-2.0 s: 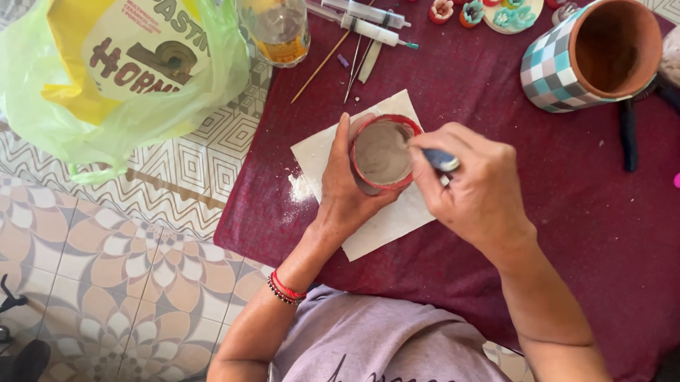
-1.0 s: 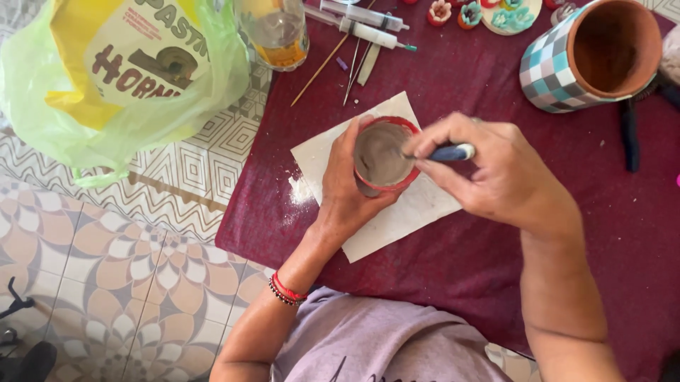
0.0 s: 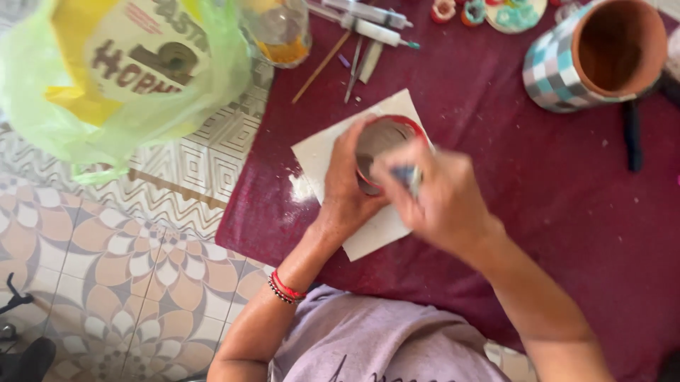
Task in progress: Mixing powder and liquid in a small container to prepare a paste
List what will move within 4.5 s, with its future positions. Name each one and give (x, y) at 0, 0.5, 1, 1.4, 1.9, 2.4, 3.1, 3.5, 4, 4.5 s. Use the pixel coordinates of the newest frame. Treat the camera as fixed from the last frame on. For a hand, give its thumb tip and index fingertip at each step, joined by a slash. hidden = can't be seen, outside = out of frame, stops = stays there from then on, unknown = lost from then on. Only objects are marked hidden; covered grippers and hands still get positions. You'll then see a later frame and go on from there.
small red and white cup: (387, 152) (387, 152) (386, 151) (384, 151) (385, 152) (388, 144) (382, 153) (382, 153) (402, 131) (384, 153)
spoon with dark blue handle: (401, 172) (422, 162) (422, 140) (414, 159) (424, 136) (386, 165) (419, 132) (418, 148) (375, 148) (434, 131)
right hand: (382, 164)/(394, 164) (401, 154)/(411, 154) (399, 141)/(412, 143) (388, 156)/(400, 161) (401, 134)/(414, 136) (376, 149)/(388, 157) (393, 130)/(409, 137) (392, 140)/(406, 148) (368, 133)/(376, 153) (407, 123)/(423, 131)

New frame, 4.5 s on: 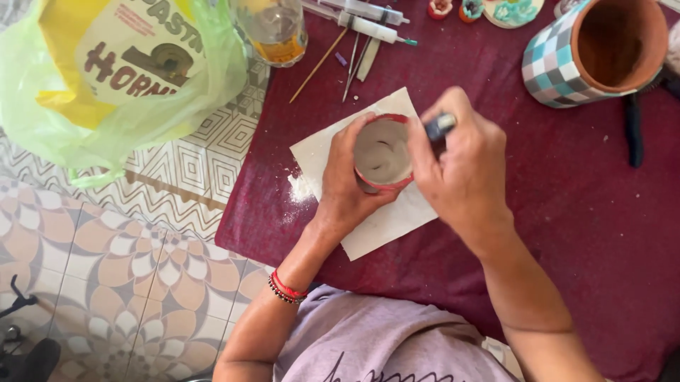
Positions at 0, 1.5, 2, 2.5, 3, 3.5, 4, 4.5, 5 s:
small red and white cup: (384, 152) (388, 153) (397, 166) (382, 159) (378, 155) (374, 149) (391, 151) (372, 149) (383, 154)
spoon with dark blue handle: (433, 129) (431, 163) (425, 142) (436, 180) (432, 172) (448, 193) (421, 182) (421, 175) (425, 174)
left hand: (406, 178)/(364, 117) (405, 180)/(370, 118) (413, 189)/(388, 130) (390, 164)/(376, 145) (395, 162)/(344, 133) (403, 172)/(346, 121) (400, 163)/(391, 142) (384, 166)/(387, 150) (402, 161)/(353, 129)
right hand: (406, 122)/(422, 129) (415, 161)/(419, 156) (407, 147)/(423, 143) (451, 162)/(459, 183) (466, 173)/(468, 189) (481, 220)/(500, 225) (412, 192)/(426, 202) (437, 161)/(445, 178) (460, 169)/(463, 187)

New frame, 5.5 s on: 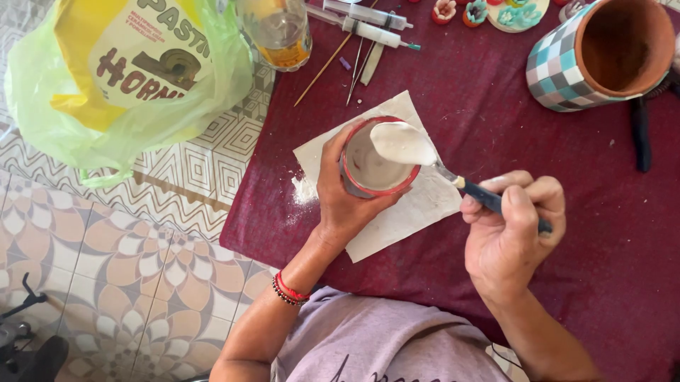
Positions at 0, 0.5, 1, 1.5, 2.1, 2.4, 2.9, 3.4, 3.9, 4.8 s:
small red and white cup: (379, 156) (387, 158) (390, 164) (397, 166) (392, 164) (396, 164) (400, 166) (385, 157) stops
spoon with dark blue handle: (461, 184) (431, 201) (407, 198) (440, 182) (418, 184) (404, 199) (437, 173) (473, 174) (473, 188) (430, 186)
left hand: (409, 181)/(354, 126) (407, 179)/(367, 135) (407, 181)/(367, 135) (413, 184)/(378, 139) (407, 181)/(371, 136) (411, 186)/(374, 139) (418, 185)/(377, 141) (411, 182)/(356, 124) (409, 184)/(362, 126) (405, 183)/(358, 129)
right hand: (512, 189)/(514, 209) (400, 193)/(416, 197) (382, 184)/(396, 186) (412, 175)/(428, 178) (390, 174)/(405, 176) (381, 182)/(395, 186) (468, 157)/(474, 171) (535, 174)/(534, 185) (530, 211)/(544, 213) (400, 174)/(416, 176)

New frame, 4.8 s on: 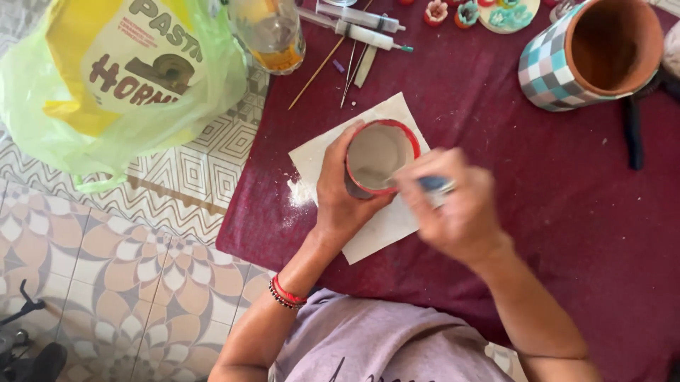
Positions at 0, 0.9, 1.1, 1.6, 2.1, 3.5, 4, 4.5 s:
spoon with dark blue handle: (424, 184) (406, 158) (400, 143) (391, 169) (417, 140) (393, 151) (401, 157) (399, 151)
right hand: (395, 173)/(410, 174) (379, 149)/(392, 156) (378, 137)/(389, 145) (373, 152)/(384, 162) (392, 128)/(404, 140) (377, 139)/(384, 148) (382, 142)/(394, 153) (380, 140)/(385, 146)

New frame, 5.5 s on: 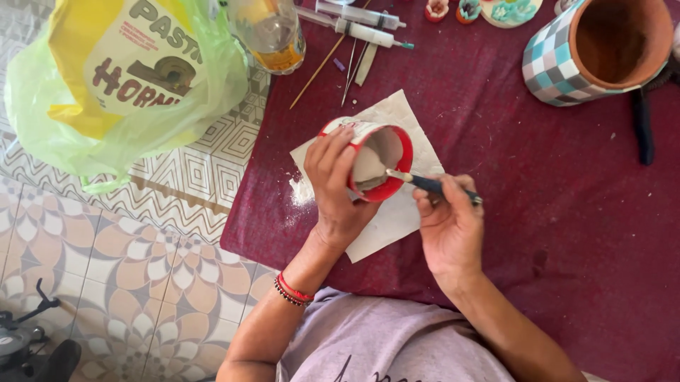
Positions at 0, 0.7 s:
spoon with dark blue handle: (412, 179) (447, 190)
left hand: (389, 170)/(356, 149) (403, 177)/(343, 129)
right hand: (450, 183)/(448, 190) (497, 209)/(506, 209)

